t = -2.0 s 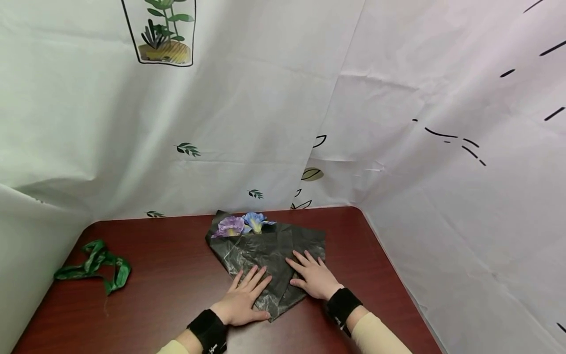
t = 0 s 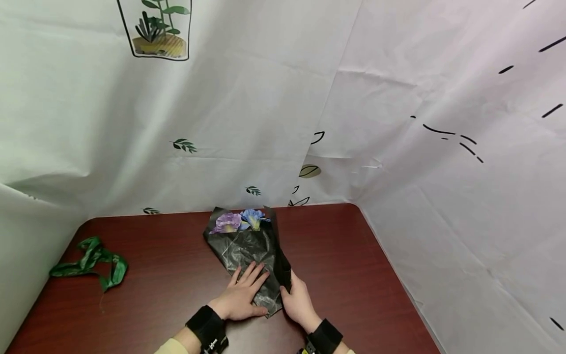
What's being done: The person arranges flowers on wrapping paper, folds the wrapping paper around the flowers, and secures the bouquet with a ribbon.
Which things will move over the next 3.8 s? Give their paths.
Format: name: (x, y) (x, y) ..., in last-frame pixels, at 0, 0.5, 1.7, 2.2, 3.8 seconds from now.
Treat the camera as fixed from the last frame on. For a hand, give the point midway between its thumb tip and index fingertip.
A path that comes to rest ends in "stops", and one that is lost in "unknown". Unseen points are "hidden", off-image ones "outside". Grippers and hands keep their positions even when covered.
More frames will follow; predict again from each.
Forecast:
right hand: (280, 277) (300, 249) (294, 277) (288, 278) (259, 292)

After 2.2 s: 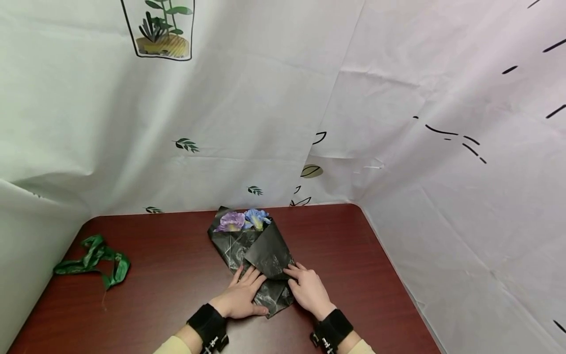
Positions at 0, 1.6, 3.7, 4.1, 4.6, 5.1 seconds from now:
left hand: (269, 296) (267, 301) (228, 242) (263, 263) (259, 270) (265, 263)
right hand: (288, 278) (260, 292) (260, 304) (266, 298) (264, 308) (264, 309)

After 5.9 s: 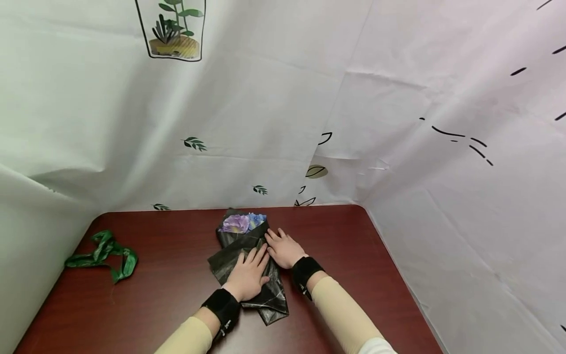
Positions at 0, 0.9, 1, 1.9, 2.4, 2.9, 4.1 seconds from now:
left hand: (270, 269) (273, 305) (268, 302) (259, 290) unknown
right hand: (266, 244) (269, 238) (270, 237) (262, 273) (261, 242) (266, 238) (254, 308)

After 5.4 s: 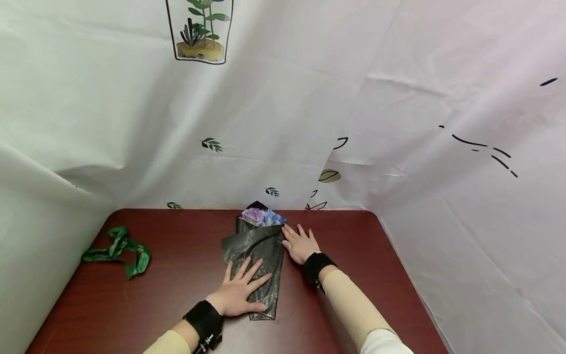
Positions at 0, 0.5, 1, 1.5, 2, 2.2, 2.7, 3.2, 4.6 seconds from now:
right hand: (283, 238) (282, 236) (273, 288) (270, 306) (275, 297) (283, 278) (276, 279) (276, 257) (275, 285)

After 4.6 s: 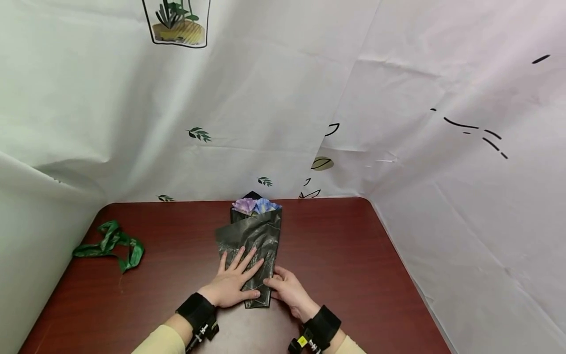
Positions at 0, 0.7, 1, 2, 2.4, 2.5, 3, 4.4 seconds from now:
flower bouquet in black wrapping paper: (255, 249) (253, 249) (255, 248) (352, 243) (368, 240) (368, 240) (368, 244) (373, 245)
left hand: (263, 279) (258, 270) (256, 265) (227, 252) stops
right hand: (269, 275) (258, 279) (260, 281) (369, 276) (393, 269) (394, 268) (400, 273) (410, 272)

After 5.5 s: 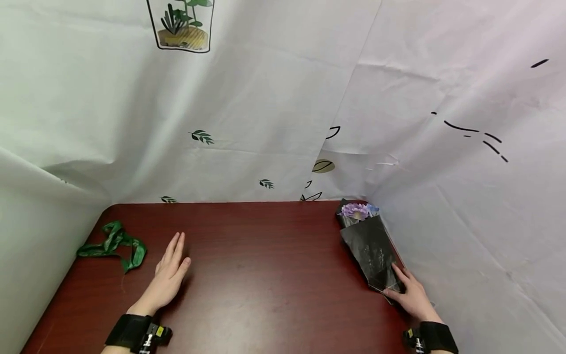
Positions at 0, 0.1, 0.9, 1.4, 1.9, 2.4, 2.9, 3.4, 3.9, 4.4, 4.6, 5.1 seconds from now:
green ribbon: (116, 243) (116, 243) (116, 243) (116, 243) (116, 243) (115, 242) (133, 247) (177, 243) (229, 267) (237, 253) (238, 269) (241, 283)
left hand: (185, 247) (186, 248) (184, 248) (183, 249) (166, 245) (109, 247) (125, 243) (224, 233) (255, 237) (236, 229) (237, 232) (260, 252)
right hand: (394, 279) (391, 280) (396, 270) (399, 263) (401, 255) (387, 231) (365, 233) (277, 248) (233, 264) (252, 259) (255, 255) (250, 265)

